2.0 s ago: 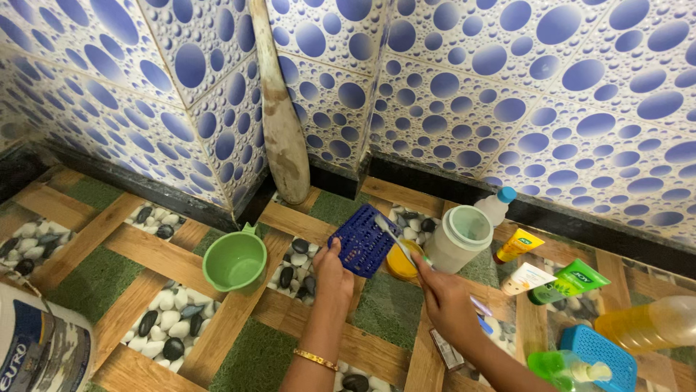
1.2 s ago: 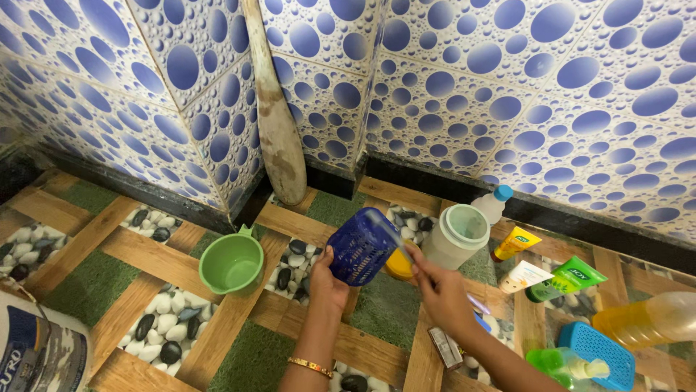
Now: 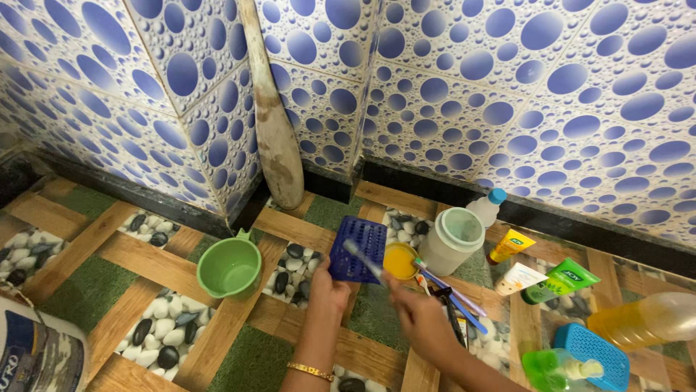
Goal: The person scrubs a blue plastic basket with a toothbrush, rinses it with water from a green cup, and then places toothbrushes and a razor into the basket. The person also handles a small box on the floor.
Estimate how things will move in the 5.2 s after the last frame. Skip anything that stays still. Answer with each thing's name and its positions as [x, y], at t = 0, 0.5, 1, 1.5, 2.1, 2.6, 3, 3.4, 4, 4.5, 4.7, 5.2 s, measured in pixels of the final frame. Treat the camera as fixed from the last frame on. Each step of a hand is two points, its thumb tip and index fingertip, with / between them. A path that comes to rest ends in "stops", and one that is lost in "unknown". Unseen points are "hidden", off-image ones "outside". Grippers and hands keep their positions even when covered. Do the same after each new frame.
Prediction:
dark blue plastic basket: [358, 249] [352, 243] [362, 244] [370, 250] [375, 255] [382, 249] [376, 253] [371, 253] [374, 254] [363, 255] [371, 253] [375, 254]
grey-white toothbrush: [375, 270] [383, 262] [381, 261] [398, 261] [375, 272] [401, 256] [415, 252] [405, 267] [389, 276] [395, 266] [383, 271] [413, 251]
left hand: [328, 260]/[341, 252] [357, 246]/[361, 238] [363, 247]/[369, 245] [344, 246]/[354, 242] [339, 244]/[351, 243] [369, 250]/[373, 240] [361, 252]/[365, 245] [354, 251]/[361, 245] [339, 248]/[352, 245] [381, 259]/[379, 244] [374, 254]/[377, 246] [355, 252]/[360, 244]
right hand: [398, 302]/[383, 275] [392, 292]/[390, 266] [389, 286]/[386, 262] [413, 302]/[403, 265] [393, 309]/[384, 274] [418, 289]/[407, 253] [427, 296]/[420, 266] [423, 310]/[409, 276] [409, 307]/[402, 274] [399, 290]/[400, 266] [394, 297]/[391, 271] [419, 288]/[416, 261]

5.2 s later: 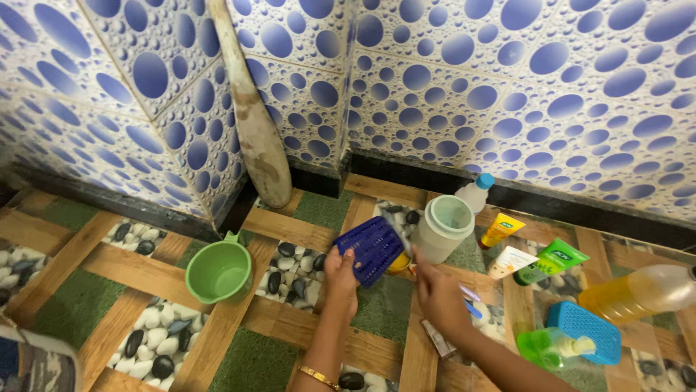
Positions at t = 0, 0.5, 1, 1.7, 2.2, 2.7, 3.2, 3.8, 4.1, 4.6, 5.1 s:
dark blue plastic basket: [369, 249] [370, 244] [362, 247] [363, 261] [364, 257] [362, 240] [361, 237] [364, 239] [363, 238] [362, 240] [373, 239]
grey-white toothbrush: [407, 245] [406, 252] [400, 264] [395, 261] [380, 269] [406, 254] [392, 271] [391, 270] [382, 280] [385, 277] [404, 250]
left hand: [349, 248]/[353, 240] [343, 244]/[352, 239] [335, 248]/[344, 242] [349, 242]/[352, 242] [367, 254]/[367, 253] [340, 243]/[351, 242] [338, 239]/[349, 235] [339, 243]/[350, 240] [338, 242]/[348, 240] [326, 240]/[339, 236] [338, 239]/[353, 238]
right hand: [413, 282]/[409, 255] [424, 296]/[417, 267] [414, 292]/[411, 286] [407, 288]/[400, 262] [391, 296]/[386, 268] [419, 275]/[414, 257] [406, 287]/[406, 274] [406, 286]/[403, 280] [396, 291]/[395, 282] [400, 292]/[399, 285] [419, 269]/[414, 259]

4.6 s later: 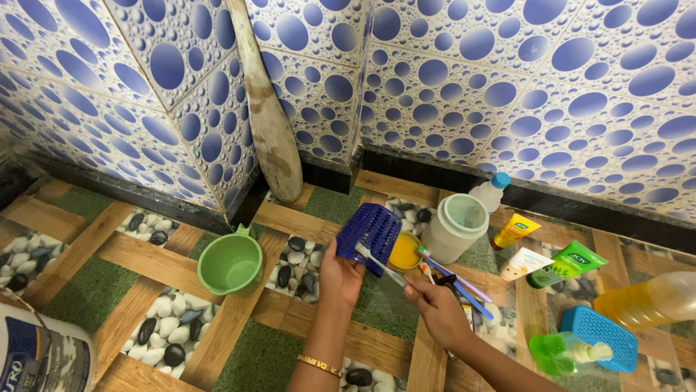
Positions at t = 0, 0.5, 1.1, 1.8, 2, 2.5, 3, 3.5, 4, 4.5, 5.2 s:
dark blue plastic basket: [369, 236] [379, 235] [378, 241] [365, 245] [365, 232] [367, 234] [366, 239] [361, 246] [362, 251] [361, 253] [356, 252]
grey-white toothbrush: [391, 273] [411, 246] [407, 258] [395, 271] [408, 250] [411, 238] [410, 243] [416, 244] [415, 242] [395, 249] [418, 248]
left hand: [333, 235]/[346, 232] [344, 234]/[359, 234] [341, 240]/[356, 240] [323, 240]/[351, 229] [327, 237]/[349, 228] [330, 238]/[348, 234] [328, 242]/[344, 234] [322, 250]/[338, 244] [320, 247]/[337, 247] [321, 247]/[336, 247] [316, 252]/[330, 252]
right hand: [407, 289]/[405, 281] [426, 265]/[421, 255] [424, 278]/[418, 281] [411, 286]/[408, 277] [426, 269]/[419, 268] [425, 256]/[426, 246] [426, 259]/[423, 250] [433, 259]/[423, 262] [425, 255]/[420, 268] [413, 264]/[408, 271] [429, 264]/[426, 258]

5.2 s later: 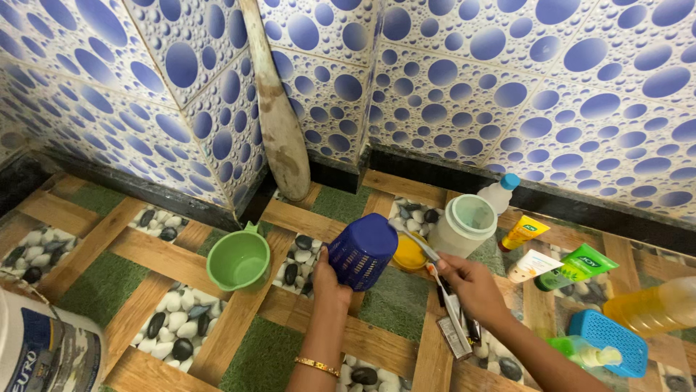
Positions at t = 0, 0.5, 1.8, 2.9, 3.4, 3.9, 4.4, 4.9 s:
dark blue plastic basket: [362, 252] [362, 250] [368, 249] [354, 243] [357, 243] [363, 246] [370, 249] [375, 242]
grey-white toothbrush: [425, 248] [423, 261] [420, 239] [406, 267] [406, 264] [415, 251] [421, 252] [418, 247]
left hand: [322, 251]/[336, 251] [326, 253]/[343, 243] [324, 243]/[341, 239] [309, 243]/[324, 240] [315, 241]/[330, 237] [326, 231]/[345, 237] [337, 231]/[353, 244] [352, 230]/[363, 241]
right hand: [436, 265]/[432, 258] [436, 279]/[428, 288] [427, 250]/[422, 249] [420, 286]/[405, 290] [419, 278]/[406, 283] [431, 266]/[421, 275] [439, 265]/[437, 266] [436, 264]/[432, 265]

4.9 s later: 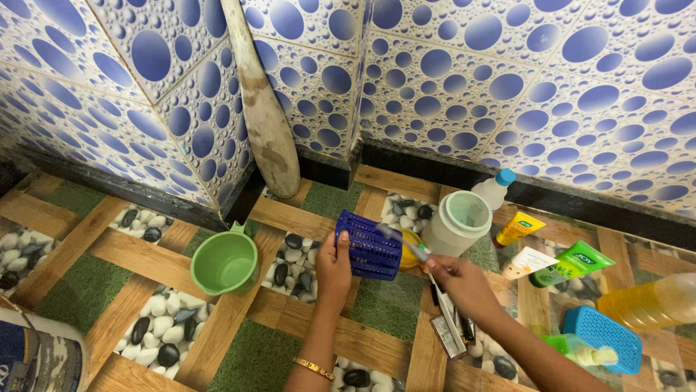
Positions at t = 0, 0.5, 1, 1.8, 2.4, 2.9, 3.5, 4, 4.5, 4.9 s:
dark blue plastic basket: [369, 246] [386, 233] [379, 236] [376, 235] [378, 243] [379, 243] [377, 251] [376, 248] [374, 240] [371, 242]
grey-white toothbrush: [414, 249] [409, 241] [394, 241] [402, 274] [428, 253] [434, 250] [426, 255] [430, 248] [417, 252] [423, 251]
left hand: [345, 233]/[357, 245] [371, 233]/[376, 233] [351, 230]/[359, 227] [382, 260]/[370, 233] [384, 270]/[376, 242] [387, 275]/[383, 241] [347, 247]/[361, 241] [375, 256]/[380, 244] [388, 268]/[379, 239] [388, 272]/[378, 240]
right hand: [433, 267]/[428, 267] [421, 253]/[420, 257] [406, 255]/[401, 239] [422, 295]/[421, 277] [445, 276]/[444, 262] [443, 273]/[444, 257] [438, 274]/[437, 258] [441, 272]/[441, 260] [433, 279]/[428, 269] [435, 270]/[431, 265]

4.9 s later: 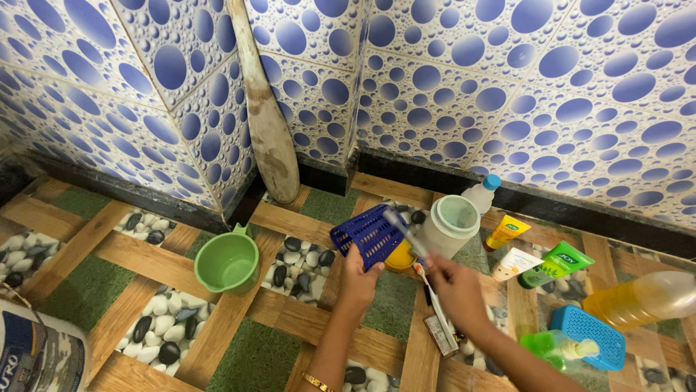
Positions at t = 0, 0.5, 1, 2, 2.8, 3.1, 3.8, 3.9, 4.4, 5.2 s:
grey-white toothbrush: [415, 244] [393, 258] [381, 269] [377, 268] [395, 247] [375, 272] [383, 264] [382, 266] [409, 239] [380, 262]
left hand: [384, 263]/[374, 234] [387, 268]/[367, 236] [382, 271]/[365, 233] [382, 277]/[363, 245] [372, 264]/[359, 242] [372, 263]/[365, 250] [377, 272]/[365, 250] [373, 271]/[360, 244] [350, 247]/[354, 235] [354, 254]/[363, 246]
right hand: [427, 261]/[423, 257] [408, 278]/[408, 269] [399, 285]/[395, 274] [393, 284]/[392, 273] [412, 265]/[410, 258] [399, 288]/[395, 281] [398, 278]/[397, 273] [395, 284]/[395, 274] [418, 262]/[418, 258] [403, 276]/[395, 268]

